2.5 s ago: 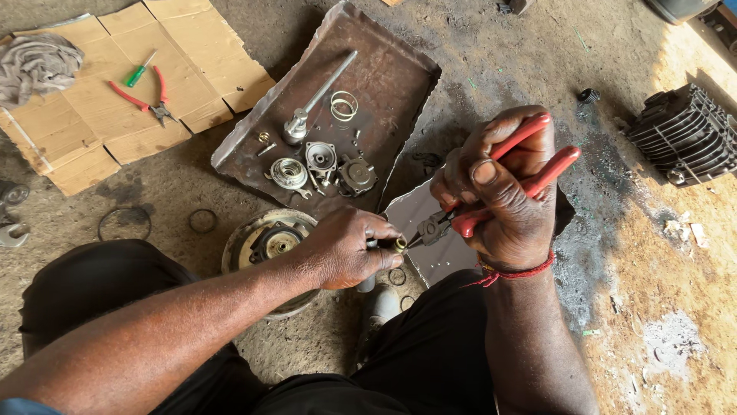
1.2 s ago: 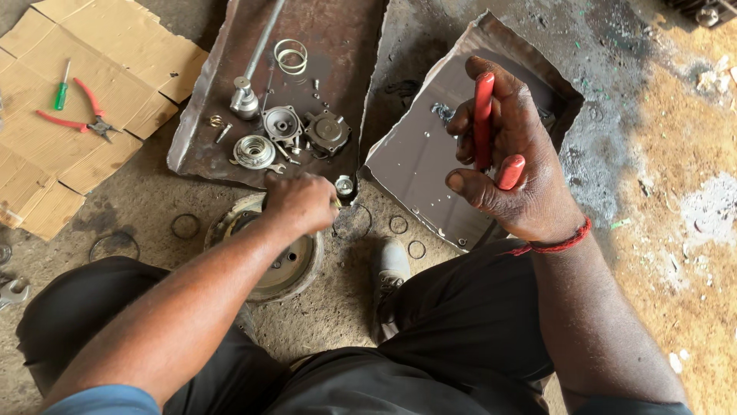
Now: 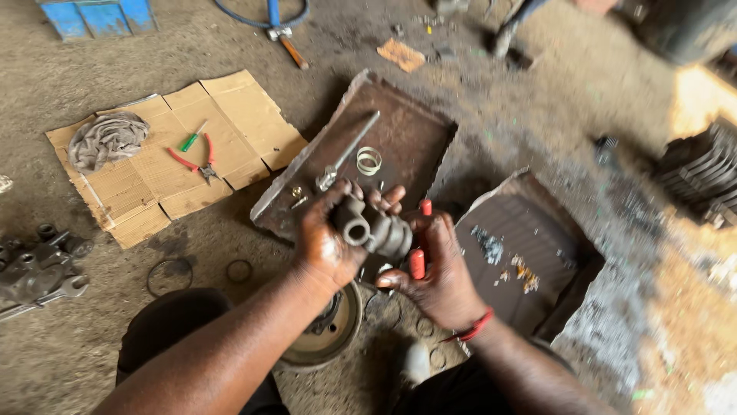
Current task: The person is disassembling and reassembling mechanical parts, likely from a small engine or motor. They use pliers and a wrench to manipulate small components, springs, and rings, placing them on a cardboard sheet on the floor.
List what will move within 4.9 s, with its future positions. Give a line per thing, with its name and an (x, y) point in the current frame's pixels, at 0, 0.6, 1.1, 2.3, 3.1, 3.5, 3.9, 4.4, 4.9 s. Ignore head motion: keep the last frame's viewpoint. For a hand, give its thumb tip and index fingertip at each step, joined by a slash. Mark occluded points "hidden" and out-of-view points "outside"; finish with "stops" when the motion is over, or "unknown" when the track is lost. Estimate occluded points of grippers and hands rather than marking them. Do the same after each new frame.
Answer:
red-handled circlip pliers: (420, 244) (397, 235) (500, 226) (459, 244) (454, 245) (445, 233) (439, 217) (441, 219) (443, 223)
cylindrical metal valve housing: (371, 228) (368, 249) (393, 277) (393, 265) (394, 268) (393, 254) (392, 240) (382, 238) (382, 237)
left hand: (340, 177)/(357, 194) (361, 299)/(375, 240) (408, 291)/(402, 263) (415, 289)/(386, 246) (418, 295)/(395, 264) (418, 278)/(397, 253) (414, 266)/(396, 238) (404, 258)/(386, 229) (407, 254)/(388, 228)
right hand: (381, 278)/(407, 226) (388, 268)/(380, 216) (521, 238)/(543, 150) (492, 252)/(505, 181) (470, 253)/(479, 195) (457, 233)/(467, 181) (446, 216)/(462, 147) (482, 219)/(499, 135) (483, 239)/(499, 149)

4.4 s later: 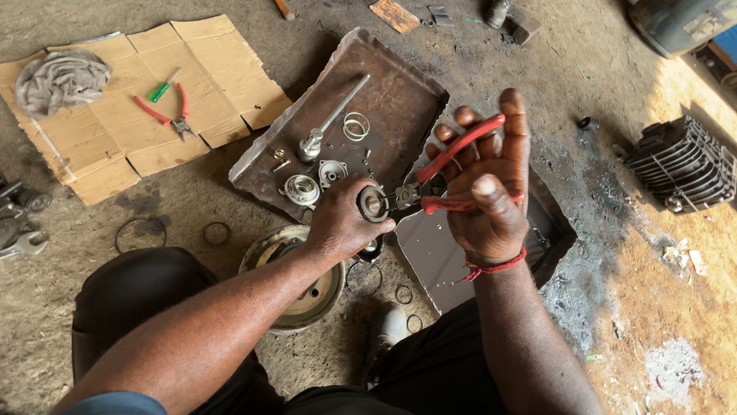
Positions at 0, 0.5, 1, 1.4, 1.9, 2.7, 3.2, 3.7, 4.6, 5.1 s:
red-handled circlip pliers: (440, 184) (444, 188) (441, 187) (436, 185) (430, 183) (468, 166) (466, 165) (466, 168) (463, 167) (476, 174)
cylindrical metal valve housing: (371, 204) (372, 203) (373, 201) (370, 201) (371, 200) (368, 190) (377, 193) (376, 194) (366, 186) (372, 202)
left hand: (393, 225)/(376, 195) (396, 221)/(378, 194) (393, 217)/(376, 191) (391, 219)/(375, 191) (388, 216)/(373, 192) (384, 201)/(374, 175) (392, 201)/(381, 176) (390, 199)/(379, 177) (397, 210)/(379, 185) (392, 219)/(386, 185)
right hand: (486, 185)/(507, 99) (487, 206)/(508, 112) (502, 188)/(489, 122) (484, 172)/(477, 135) (472, 164)/(468, 132) (542, 153)/(539, 100) (542, 150)/(531, 96) (544, 150)/(533, 92) (545, 149)/(532, 95) (569, 160)/(556, 101)

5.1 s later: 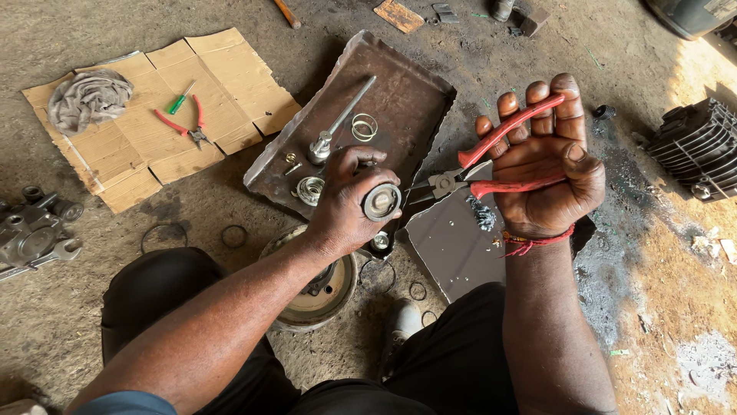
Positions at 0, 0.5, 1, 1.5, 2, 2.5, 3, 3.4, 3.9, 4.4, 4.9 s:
red-handled circlip pliers: (480, 169) (479, 175) (479, 175) (478, 177) (426, 212) (401, 225) (382, 282) (438, 197) (418, 195) (425, 192) (436, 187)
cylindrical metal valve housing: (380, 202) (383, 207) (380, 200) (379, 196) (403, 229) (380, 231) (361, 258) (310, 204) (287, 205) (219, 198) (241, 245)
left hand: (400, 218)/(393, 185) (395, 201)/(401, 188) (399, 219)/(382, 185) (404, 218)/(383, 185) (423, 267)/(426, 223) (391, 268)/(390, 242) (373, 291)/(368, 264) (331, 223)/(317, 183) (309, 225)/(285, 186) (235, 214)/(232, 188) (253, 274)/(234, 241)
right hand: (572, 152)/(557, 93) (571, 155)/(549, 98) (575, 162)/(560, 108) (555, 163)/(545, 105) (442, 173)/(441, 174) (423, 246)/(407, 163) (378, 280)/(370, 238) (431, 224)/(439, 212) (414, 230)/(419, 197) (417, 233)/(421, 202) (422, 224)/(429, 189)

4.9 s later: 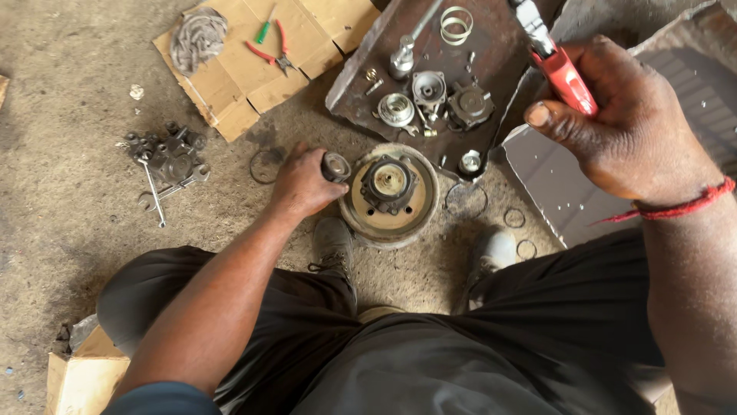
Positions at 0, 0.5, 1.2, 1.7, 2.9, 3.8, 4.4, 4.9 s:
red-handled circlip pliers: (555, 67) (596, 84) (609, 96) (582, 107) (569, 118) (468, 158) (464, 130) (459, 126)
cylindrical metal valve housing: (334, 167) (400, 193) (355, 167) (350, 155) (365, 161) (382, 174) (384, 176) (396, 124)
left hand: (346, 194)/(328, 164) (410, 218)/(397, 189) (370, 189)/(345, 156) (366, 171)/(339, 148) (383, 177)/(360, 148) (396, 195)/(375, 160) (400, 202)/(381, 157) (423, 134)/(395, 111)
right hand: (531, 121)/(545, 73) (535, 148)/(561, 90) (549, 175)/(581, 103) (542, 181)/(566, 112) (543, 190)/(561, 124) (512, 206)/(500, 154) (497, 163)/(501, 156) (509, 157)/(488, 127)

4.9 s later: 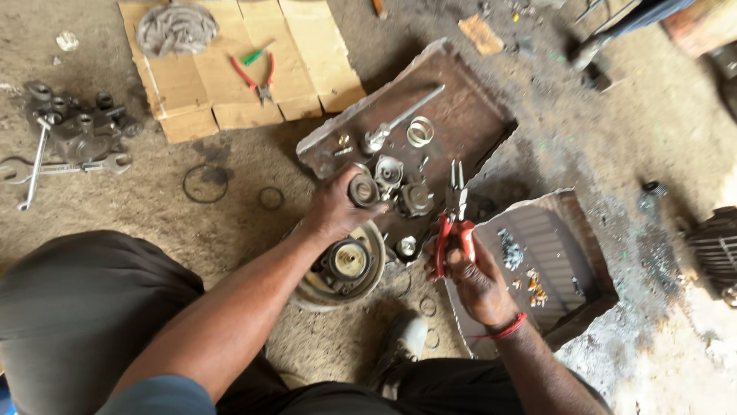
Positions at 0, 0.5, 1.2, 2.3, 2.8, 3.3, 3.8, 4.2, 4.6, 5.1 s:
red-handled circlip pliers: (456, 228) (394, 252) (348, 238) stops
cylindrical metal valve housing: (363, 191) (375, 185) (154, 200) (255, 285) (255, 285) (267, 239) (286, 164) (320, 36) (445, 156) (441, 155)
large open-end wrench: (64, 168) (64, 168) (64, 168) (103, 255) (115, 240) (275, 241) (560, 242) (579, 196) (537, 227) (495, 206)
left hand: (385, 210)/(367, 181) (393, 219)/(378, 182) (172, 185)/(165, 206) (138, 272)/(89, 262) (147, 258)/(122, 257) (248, 249)/(251, 232) (271, 221)/(271, 199) (319, 105)/(330, 46) (433, 182)/(454, 145) (443, 177)/(446, 137)
right hand: (458, 257)/(441, 225) (395, 267)/(398, 239) (375, 236)/(372, 217) (389, 257)/(392, 240) (385, 243)/(385, 227) (389, 178)/(379, 178) (522, 278)/(510, 271) (516, 232)/(503, 224) (490, 273)/(483, 254) (477, 263)/(474, 241)

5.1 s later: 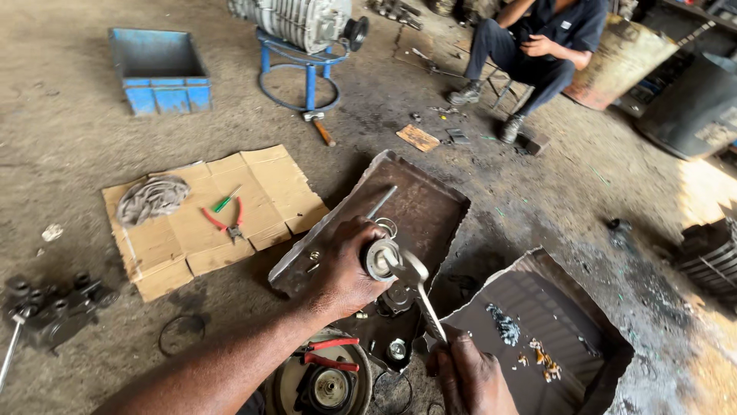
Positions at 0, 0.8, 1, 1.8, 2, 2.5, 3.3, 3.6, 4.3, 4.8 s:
cylindrical metal valve housing: (381, 258) (375, 248) (379, 255) (380, 258) (376, 255) (375, 255) (370, 254) (373, 256) (362, 253) (351, 253)
large open-end wrench: (426, 302) (497, 293) (416, 305) (420, 299) (437, 304) (523, 328) (403, 289) (417, 286) outside outside
left hand: (391, 276)/(382, 241) (391, 264)/(381, 234) (390, 270)/(380, 238) (385, 269)/(380, 245) (382, 268)/(379, 243) (380, 265)/(374, 245) (376, 263)/(371, 241) (376, 265)/(374, 248) (365, 287)/(371, 260) (366, 279)/(362, 244)
right hand: (447, 353)/(438, 330) (466, 353)/(456, 342) (443, 350)/(436, 335) (483, 344)/(471, 327) (473, 370)/(464, 359) (456, 366)/(451, 356) (437, 354)/(434, 347) (437, 361)/(434, 349) outside (354, 354)/(360, 347)

